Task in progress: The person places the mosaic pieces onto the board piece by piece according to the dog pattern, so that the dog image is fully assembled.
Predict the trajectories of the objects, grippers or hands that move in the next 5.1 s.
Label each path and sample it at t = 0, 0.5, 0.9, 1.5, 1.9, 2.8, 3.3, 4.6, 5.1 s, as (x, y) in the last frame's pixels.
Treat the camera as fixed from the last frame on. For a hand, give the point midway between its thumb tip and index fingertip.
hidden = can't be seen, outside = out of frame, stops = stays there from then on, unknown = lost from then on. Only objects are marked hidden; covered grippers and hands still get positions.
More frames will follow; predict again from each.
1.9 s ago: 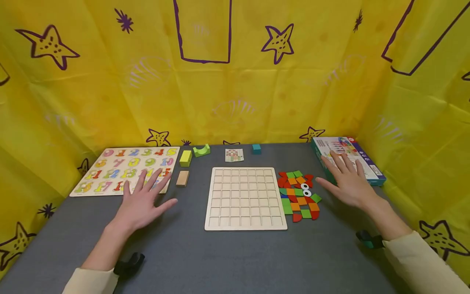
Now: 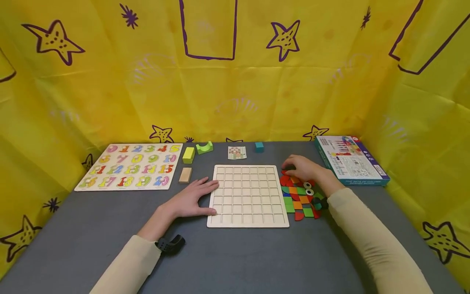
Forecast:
red quarter-circle mosaic tile: (284, 171) (284, 172) (285, 172) (274, 166) (260, 165) (232, 168) (228, 170) stops
right hand: (281, 172) (281, 173) (283, 172) (270, 164) (257, 162) (229, 166) (224, 170) (248, 161) (279, 165)

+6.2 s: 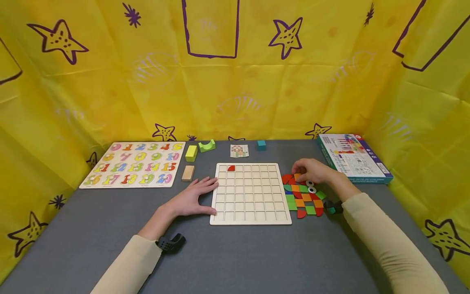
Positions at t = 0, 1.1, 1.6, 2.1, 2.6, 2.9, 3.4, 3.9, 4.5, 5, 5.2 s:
orange square mosaic tile: (297, 176) (260, 164) (244, 166) (239, 167) stops
right hand: (293, 179) (257, 161) (240, 163) (235, 165) (234, 168) (241, 162) (266, 157) (282, 165) (283, 178) (286, 179) (286, 180)

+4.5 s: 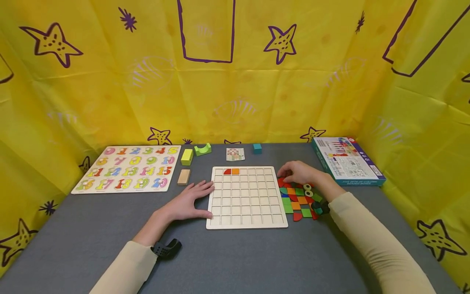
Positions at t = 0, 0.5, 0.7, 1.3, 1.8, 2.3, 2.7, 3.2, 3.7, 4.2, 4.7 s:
red quarter-circle mosaic tile: (282, 180) (283, 180) (283, 180) (281, 177) (262, 169) (246, 169) (243, 171) stops
right hand: (279, 180) (282, 182) (282, 183) (278, 175) (258, 168) (242, 167) (239, 170) (240, 169) (258, 168) (275, 175) (278, 183)

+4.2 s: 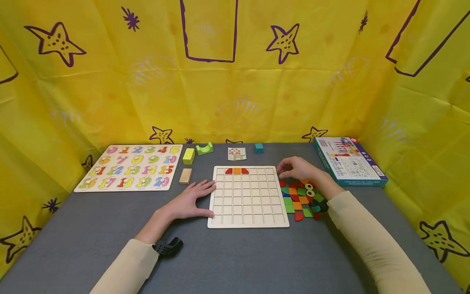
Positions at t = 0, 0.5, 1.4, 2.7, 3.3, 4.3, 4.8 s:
red quarter-circle mosaic tile: (283, 184) (282, 182) (283, 180) (229, 173) (223, 176) (217, 180) (217, 179)
right hand: (277, 175) (279, 182) (280, 181) (227, 173) (219, 174) (212, 179) (214, 178)

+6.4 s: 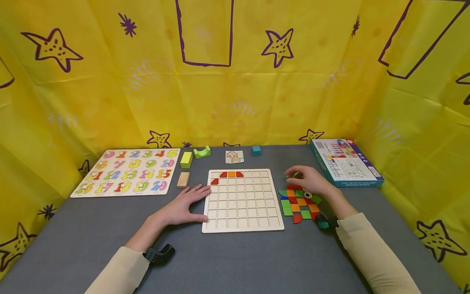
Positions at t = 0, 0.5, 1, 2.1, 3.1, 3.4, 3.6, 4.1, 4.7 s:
green square mosaic tile: (291, 177) (291, 177) (291, 177) (291, 177) (291, 177) (291, 176) (284, 174) (252, 173) (222, 185)
right hand: (285, 179) (291, 179) (294, 179) (289, 187) (288, 179) (287, 176) (281, 173) (249, 172) (217, 183)

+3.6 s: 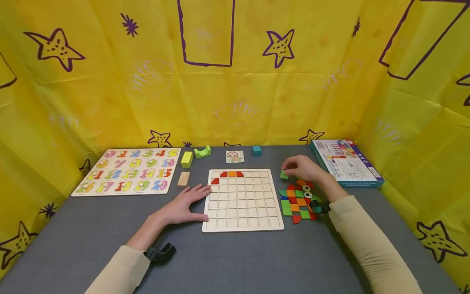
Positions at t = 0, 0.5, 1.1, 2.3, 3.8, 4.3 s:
green square mosaic tile: (284, 174) (252, 173) (222, 185) (213, 188) stops
right hand: (281, 173) (249, 172) (217, 182) (210, 190) (269, 173) (282, 180)

